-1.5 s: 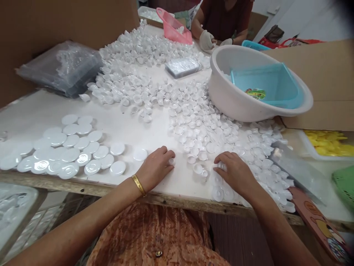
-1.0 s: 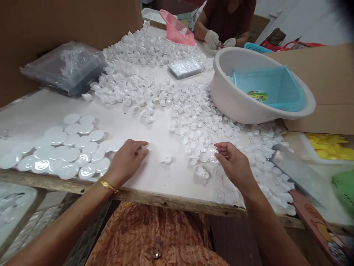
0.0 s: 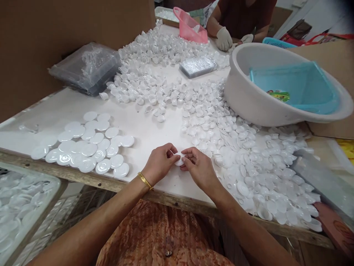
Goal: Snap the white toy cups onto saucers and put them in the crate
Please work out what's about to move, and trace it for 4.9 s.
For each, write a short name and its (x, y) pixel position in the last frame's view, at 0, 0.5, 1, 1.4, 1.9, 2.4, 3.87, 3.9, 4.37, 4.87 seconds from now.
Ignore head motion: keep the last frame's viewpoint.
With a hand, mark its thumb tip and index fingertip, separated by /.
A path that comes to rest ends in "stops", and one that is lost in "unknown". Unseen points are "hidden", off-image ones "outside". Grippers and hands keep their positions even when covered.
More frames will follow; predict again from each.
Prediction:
bunch of white cup and saucer sets: (76, 151) (76, 151) (76, 151) (76, 151) (76, 151) (76, 151) (99, 143) (98, 142) outside outside
left hand: (179, 156)/(177, 156) (180, 155)/(180, 156) (179, 153)/(178, 155) (176, 144)/(177, 145) (187, 137)/(184, 138) (186, 142)/(185, 138) (93, 125)/(100, 124) (92, 124)/(101, 123) outside outside
right hand: (184, 158)/(182, 154) (185, 155)/(182, 153) (185, 157)/(180, 152) (185, 160)/(182, 154) (186, 162)/(185, 155) (182, 166)/(184, 157) (99, 153)/(98, 130) (99, 152)/(97, 129) outside outside

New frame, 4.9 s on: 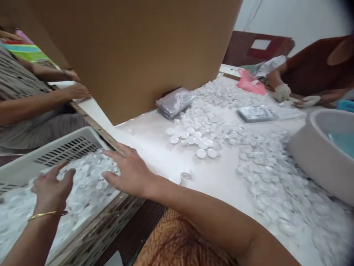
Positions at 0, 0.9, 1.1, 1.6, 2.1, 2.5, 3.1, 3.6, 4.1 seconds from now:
white cup and saucer set: (212, 153) (201, 170) (204, 186) (207, 188) (199, 184) (200, 175) (159, 164) hidden hidden
bunch of white cup and saucer sets: (192, 141) (196, 159) (194, 171) (198, 170) (191, 172) (192, 168) (144, 164) (29, 217) hidden
left hand: (88, 160)/(90, 155) (196, 158)/(196, 147) (195, 152)/(196, 142) (192, 155)/(194, 147) (180, 190)/(191, 155) (191, 182)/(195, 156) (148, 175)/(152, 145) (8, 228)/(3, 204) (176, 156)/(178, 146)
right hand: (100, 173)/(105, 151) (198, 173)/(203, 152) (197, 190)/(204, 163) (202, 202)/(213, 163) (193, 196)/(196, 157) (193, 178)/(195, 154) (146, 169)/(150, 146) (60, 198)/(73, 174) (172, 181)/(166, 180)

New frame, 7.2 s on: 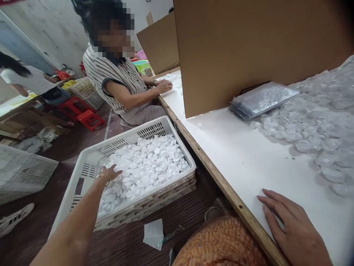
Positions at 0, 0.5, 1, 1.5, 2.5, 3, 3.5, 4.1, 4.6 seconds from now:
bunch of loose white toy cups: hidden (314, 129) (326, 131) outside outside outside stops
white toy cup: hidden hidden hidden hidden hidden hidden (307, 185) (335, 208) (329, 200)
left hand: (122, 168)/(117, 165) (182, 131)/(183, 121) (309, 122)/(298, 111) outside outside outside (321, 198)/(313, 178) outside/(326, 211) (353, 206)/(327, 201)
right hand: (265, 211)/(259, 198) (336, 237)/(316, 218) outside outside outside outside unknown

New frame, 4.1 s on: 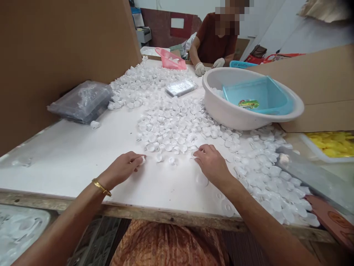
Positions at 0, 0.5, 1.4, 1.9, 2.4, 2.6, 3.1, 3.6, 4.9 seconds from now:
white toy cup: (195, 156) (170, 185) (153, 177) (173, 187) stops
white toy cup: hidden hidden (139, 147) (142, 152) (143, 157) (143, 159) (144, 165) (144, 165) hidden
white toy cup: hidden hidden hidden hidden (154, 147) (154, 145) (147, 153) (146, 155) hidden
left hand: (145, 158)/(145, 163) (140, 155)/(140, 158) (145, 143)/(144, 145) (145, 154)/(144, 150) (156, 149)/(154, 145) (154, 147)/(154, 144) (145, 148)/(146, 147) (150, 145)/(151, 151) (170, 149)/(170, 151)
right hand: (199, 158)/(195, 156) (174, 178)/(175, 188) (157, 170)/(159, 177) (162, 165)/(161, 164) (160, 166)/(162, 168) (157, 172)/(162, 170) (160, 164)/(162, 167) (166, 161)/(166, 163) (180, 157)/(177, 152)

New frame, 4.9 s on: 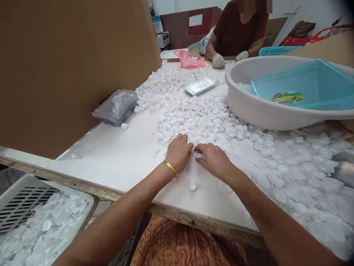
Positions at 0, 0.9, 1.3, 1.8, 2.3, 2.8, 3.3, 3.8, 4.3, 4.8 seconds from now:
white toy saucer: hidden hidden (211, 161) (234, 172) (231, 177) (157, 146) (157, 160) (153, 159) (151, 161) (149, 162)
white toy cup: hidden hidden (158, 142) (163, 141) (158, 151) (156, 152) (159, 165) hidden hidden hidden
left hand: (188, 149)/(189, 151) (155, 150)/(158, 151) (156, 142)/(159, 141) (166, 139)/(166, 143) (159, 149)/(159, 150) (156, 149)/(158, 145) (156, 157)/(157, 157) (154, 144)/(155, 146) (154, 141)/(158, 138) (150, 138)/(151, 139)
right hand: (199, 157)/(196, 152) (203, 176)/(202, 175) (212, 162)/(211, 161) (231, 173)/(227, 168) (227, 176)/(230, 176) (161, 148)/(157, 141) (162, 164)/(159, 161) (160, 167)/(155, 164) (160, 170)/(153, 165) (178, 167)/(171, 162)

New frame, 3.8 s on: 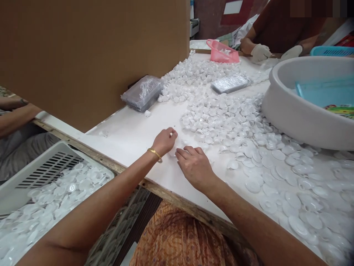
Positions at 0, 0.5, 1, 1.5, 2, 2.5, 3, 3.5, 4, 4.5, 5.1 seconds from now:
white toy saucer: (173, 150) (171, 151) (169, 152) (159, 154) (149, 155) (149, 155) (149, 155) (149, 155) (149, 155) (149, 155) hidden
white toy saucer: hidden hidden hidden (261, 188) (192, 147) (184, 140) (189, 142) (166, 152) hidden hidden hidden
white toy saucer: hidden hidden hidden hidden hidden hidden hidden hidden (264, 181) (189, 154) (174, 155)
left hand: (178, 136)/(177, 138) (177, 133)/(180, 130) (174, 129)/(173, 130) (161, 131)/(159, 127) (150, 130)/(150, 129) (177, 128)/(179, 127) (189, 126)/(190, 117) (175, 133)/(172, 122) (176, 138)/(175, 129) (181, 152)/(181, 142) (160, 141)/(161, 134)
right hand: (182, 160)/(176, 156) (181, 162)/(174, 156) (205, 165)/(197, 157) (256, 186)/(258, 185) (197, 146)/(193, 143) (187, 141)/(186, 138) (185, 142)/(188, 138) (242, 145)/(242, 146) (265, 180)/(270, 179) (190, 152)/(189, 152) (176, 152)/(176, 150)

